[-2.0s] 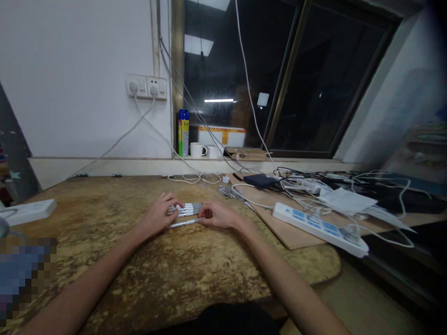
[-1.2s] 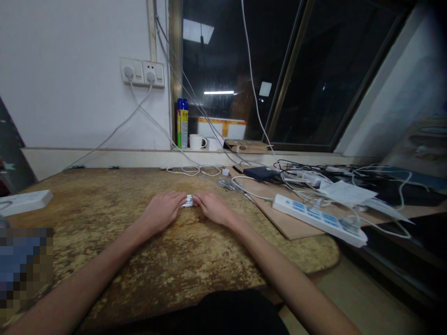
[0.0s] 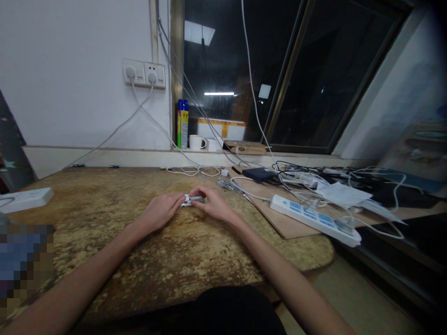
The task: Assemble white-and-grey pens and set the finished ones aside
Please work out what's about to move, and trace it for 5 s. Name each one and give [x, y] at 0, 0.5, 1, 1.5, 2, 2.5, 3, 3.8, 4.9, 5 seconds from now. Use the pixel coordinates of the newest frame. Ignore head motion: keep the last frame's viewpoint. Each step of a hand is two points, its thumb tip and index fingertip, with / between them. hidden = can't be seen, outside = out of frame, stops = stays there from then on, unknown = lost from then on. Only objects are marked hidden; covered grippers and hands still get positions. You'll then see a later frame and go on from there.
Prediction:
white-and-grey pen: [187, 199] [188, 198] [186, 196] [176, 194] [178, 194] [171, 190] stops
thin dark pen refill: hidden hidden hidden [187, 191] [190, 192] [194, 186] stops
left hand: [185, 200]/[186, 203] [186, 199]/[186, 204] [184, 196]/[189, 199] [182, 194]/[186, 193] [184, 197]/[189, 194] [177, 191]/[182, 185] [173, 190]/[177, 190] stops
right hand: [189, 202]/[188, 198] [191, 196]/[189, 200] [195, 195]/[193, 192] [206, 187]/[201, 185] [199, 190]/[198, 197] [204, 184]/[203, 191] [207, 185]/[206, 183] [207, 181]/[205, 188] [206, 185]/[204, 186] [206, 184]/[204, 187]

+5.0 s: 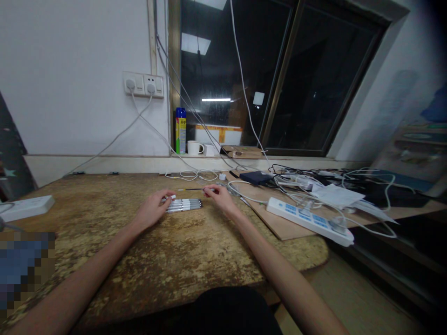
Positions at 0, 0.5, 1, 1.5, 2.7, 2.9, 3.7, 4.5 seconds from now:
right hand: [204, 189]/[202, 192] [207, 185]/[204, 194] [204, 188]/[203, 190] [205, 186]/[202, 193] [195, 194]/[194, 197] [195, 194]/[194, 198] [196, 192]/[193, 199] [205, 190]/[200, 189]

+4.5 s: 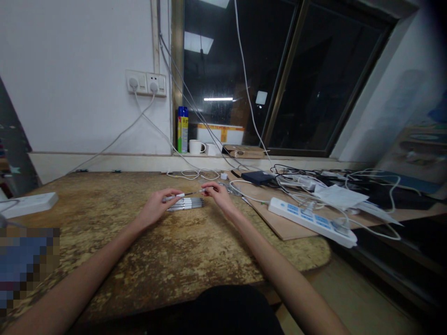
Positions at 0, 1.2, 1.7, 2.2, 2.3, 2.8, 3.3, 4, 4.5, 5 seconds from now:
white-and-grey pen: [177, 195] [184, 198] [184, 199] [185, 198] [186, 199] [188, 198] [186, 197] [196, 196] [218, 188] [219, 188]
right hand: [206, 189]/[202, 188] [193, 197]/[192, 195] [196, 193]/[192, 195] [195, 195]/[192, 196] [195, 196]/[191, 194] [195, 193]/[192, 199] [195, 193]/[191, 194] [202, 181]/[197, 185] [226, 169]/[221, 181] [229, 170]/[224, 175]

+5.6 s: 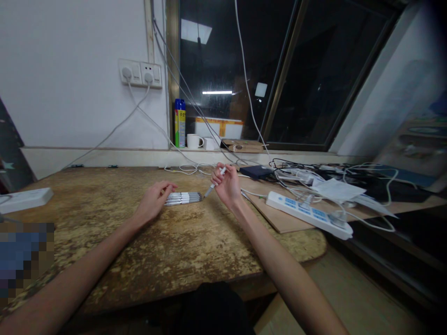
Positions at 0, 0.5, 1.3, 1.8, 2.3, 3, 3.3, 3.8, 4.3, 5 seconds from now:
white-and-grey pen: [216, 181] [216, 181] [215, 181] [216, 182] [212, 179] [188, 188] [187, 186] [186, 194] [185, 218] [188, 227]
left hand: [173, 187]/[177, 189] [174, 187]/[177, 190] [174, 188]/[178, 190] [175, 188]/[178, 190] [176, 186]/[181, 187] [178, 186]/[177, 186] [176, 185]/[175, 185] [179, 193]/[179, 194] [175, 223]/[176, 221] [172, 232]/[175, 222]
right hand: [225, 164]/[221, 167] [227, 163]/[221, 166] [226, 163]/[220, 167] [225, 163]/[220, 167] [212, 169]/[212, 168] [201, 182]/[199, 187] [202, 181]/[201, 184] [199, 191]/[199, 197] [198, 220]/[194, 219] [194, 205]/[195, 213]

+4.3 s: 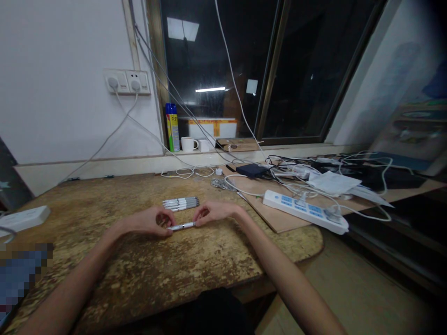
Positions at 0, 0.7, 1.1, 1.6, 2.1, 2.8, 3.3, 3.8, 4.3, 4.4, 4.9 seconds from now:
white-and-grey pen: [183, 226] [186, 235] stops
left hand: [172, 233]/[174, 230] [171, 243]/[173, 231] [176, 213]/[178, 210] [179, 215]/[180, 211] [179, 208]/[182, 208] [181, 207]/[183, 208] [183, 210]/[185, 210] [182, 208]/[181, 216] stops
right hand: [196, 228]/[192, 226] [191, 212]/[192, 220] [198, 207]/[194, 205] [193, 208]/[194, 208] [190, 205]/[190, 207] [191, 205]/[193, 211] [193, 206]/[195, 212] [195, 207]/[194, 212] [191, 207]/[194, 212] [192, 206]/[193, 212] [190, 209]/[190, 206]

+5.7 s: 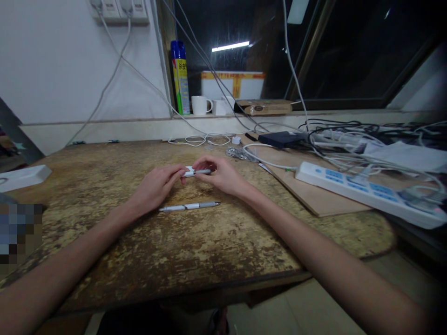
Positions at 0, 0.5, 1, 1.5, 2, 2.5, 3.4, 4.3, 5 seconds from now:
white-and-grey pen: [189, 173] [187, 171] [178, 169] [175, 167] [177, 167] [166, 164] [167, 165] [169, 166] [173, 165]
thin dark pen refill: hidden hidden [193, 164] [190, 163] [194, 163] [201, 153] [200, 159] stops
left hand: [186, 174]/[190, 179] [183, 170]/[180, 185] [183, 171]/[191, 167] [179, 169]/[186, 166] [182, 171]/[191, 164] [172, 165]/[174, 161] [172, 167]/[175, 163] [174, 167]/[177, 165] [179, 166]/[182, 165]
right hand: [193, 175]/[193, 172] [197, 172]/[199, 168] [205, 160]/[205, 159] [211, 159]/[208, 159] [203, 161]/[203, 168] [214, 155]/[214, 159] [213, 160]/[212, 159] [214, 153]/[211, 165] [214, 151]/[211, 161]

